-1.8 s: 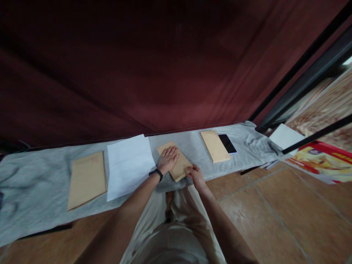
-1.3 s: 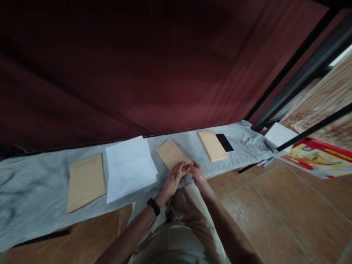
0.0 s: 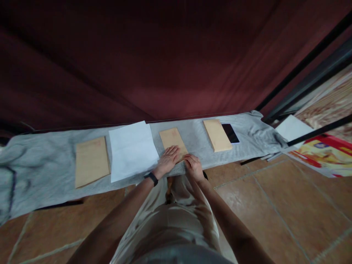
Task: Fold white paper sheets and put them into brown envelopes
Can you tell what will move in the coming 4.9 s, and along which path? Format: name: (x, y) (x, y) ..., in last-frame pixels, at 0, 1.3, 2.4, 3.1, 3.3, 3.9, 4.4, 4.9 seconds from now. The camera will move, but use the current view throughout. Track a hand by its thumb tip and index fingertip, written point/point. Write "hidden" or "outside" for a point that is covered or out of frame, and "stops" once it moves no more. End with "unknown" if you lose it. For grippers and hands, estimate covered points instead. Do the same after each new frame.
brown envelope: (174, 145) (174, 145) (174, 146) (174, 146) (174, 147) (179, 137) (179, 145) (175, 146)
left hand: (177, 156)/(180, 150) (170, 171)/(177, 163) (177, 177)/(175, 166) (176, 176)/(176, 165) (173, 168)/(172, 158) (175, 153)/(174, 148) (175, 159)/(168, 149) (169, 161)/(169, 151)
right hand: (186, 161)/(182, 159) (186, 165)/(183, 157) (189, 167)/(187, 158) (183, 166)/(182, 158) (183, 166)/(182, 157) (186, 153)/(184, 155) (180, 158)/(180, 161) (182, 165)/(179, 157)

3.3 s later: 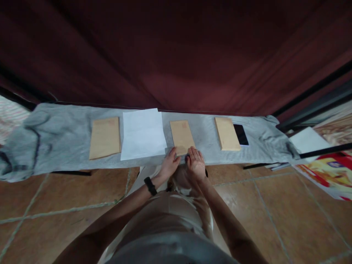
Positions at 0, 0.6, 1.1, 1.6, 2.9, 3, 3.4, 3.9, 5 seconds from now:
brown envelope: (183, 138) (189, 129) (188, 137) (184, 137) stops
left hand: (179, 157)/(179, 148) (184, 143)/(183, 139) (182, 149)/(176, 139) (176, 150)/(177, 141) (189, 139)/(192, 132) (189, 141)/(192, 134) (188, 145)/(192, 138) (187, 150)/(192, 143) (187, 153)/(192, 146)
right hand: (188, 158)/(189, 149) (194, 146)/(191, 147) (188, 149)/(186, 152) (188, 156)/(186, 148) (186, 157)/(185, 148) (186, 157)/(185, 148) (188, 157)/(186, 150) (191, 157)/(186, 153) (193, 157)/(187, 154)

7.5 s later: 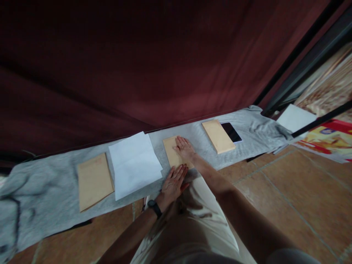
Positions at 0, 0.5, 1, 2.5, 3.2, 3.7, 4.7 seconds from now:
left hand: (188, 184)/(188, 170) (189, 184)/(188, 170) (189, 184)/(188, 171) (180, 150)/(172, 142) (176, 163)/(170, 154) (189, 185)/(188, 171) (187, 186)/(189, 171)
right hand: (175, 148)/(176, 139) (176, 153)/(176, 144) (181, 163)/(176, 154) (194, 176)/(189, 167) (193, 176)/(189, 167) (193, 172)/(189, 166) (191, 164)/(191, 160)

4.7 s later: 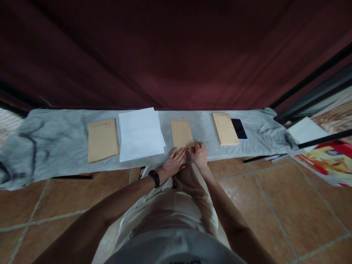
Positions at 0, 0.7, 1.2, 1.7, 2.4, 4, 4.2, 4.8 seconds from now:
brown envelope: (182, 135) (187, 133) (227, 124) (227, 127) stops
white paper sheet: (140, 134) (140, 134) (140, 134) (140, 134) (139, 135) (182, 141) stops
left hand: (184, 166)/(189, 154) (183, 158)/(184, 146) (183, 157)/(184, 148) (183, 158)/(184, 149) (163, 151)/(157, 141) (166, 146)/(164, 139) (165, 148)/(163, 140) (177, 164)/(177, 150)
right hand: (192, 148)/(193, 145) (199, 143)/(199, 144) (240, 135)/(240, 137) (239, 136)/(238, 136) (207, 142)/(205, 141) (200, 158)/(202, 160) stops

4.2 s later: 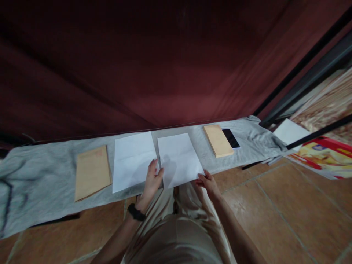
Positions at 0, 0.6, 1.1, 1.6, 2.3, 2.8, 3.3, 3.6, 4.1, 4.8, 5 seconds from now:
white paper sheet: (178, 159) (180, 159) (179, 160) (180, 160) (185, 165) (182, 162) (178, 161) (178, 156) stops
left hand: (162, 169)/(159, 160) (176, 185)/(174, 169) (165, 188)/(174, 181) (162, 166)/(160, 162) (174, 160)/(170, 160) (167, 161)/(165, 159) (164, 158)/(160, 153) (163, 154)/(161, 149) (173, 157)/(173, 147) (176, 155)/(173, 147) (172, 154)/(167, 146)
right hand: (197, 174)/(199, 173) (199, 176)/(200, 176) (199, 178)/(200, 178) (201, 171)/(201, 170) (202, 180)/(199, 178) (199, 172)/(198, 165) (203, 176)/(198, 168) (199, 175)/(195, 165) (197, 176)/(191, 170) stops

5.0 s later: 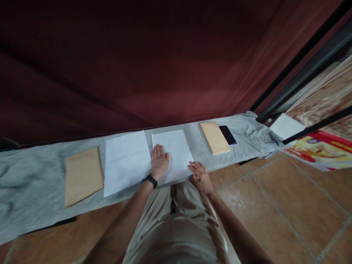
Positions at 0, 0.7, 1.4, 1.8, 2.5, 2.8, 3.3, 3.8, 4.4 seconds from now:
white paper sheet: (172, 156) (172, 155) (172, 153) (175, 156) (177, 160) (177, 153) (176, 156) (177, 151) (177, 150)
left hand: (168, 154)/(163, 146) (182, 146)/(180, 139) (189, 162)/(190, 154) (168, 182)/(173, 172) (161, 171)/(164, 166) (162, 162)/(161, 165) (164, 170)/(165, 170) (162, 153)/(160, 159) (162, 151)/(160, 154)
right hand: (194, 175)/(187, 167) (193, 174)/(187, 167) (192, 174)/(187, 167) (196, 177)/(189, 173) (197, 167)/(194, 167) (195, 161)/(193, 162) (193, 165)/(191, 168) (194, 153)/(193, 157) (192, 152)/(194, 155)

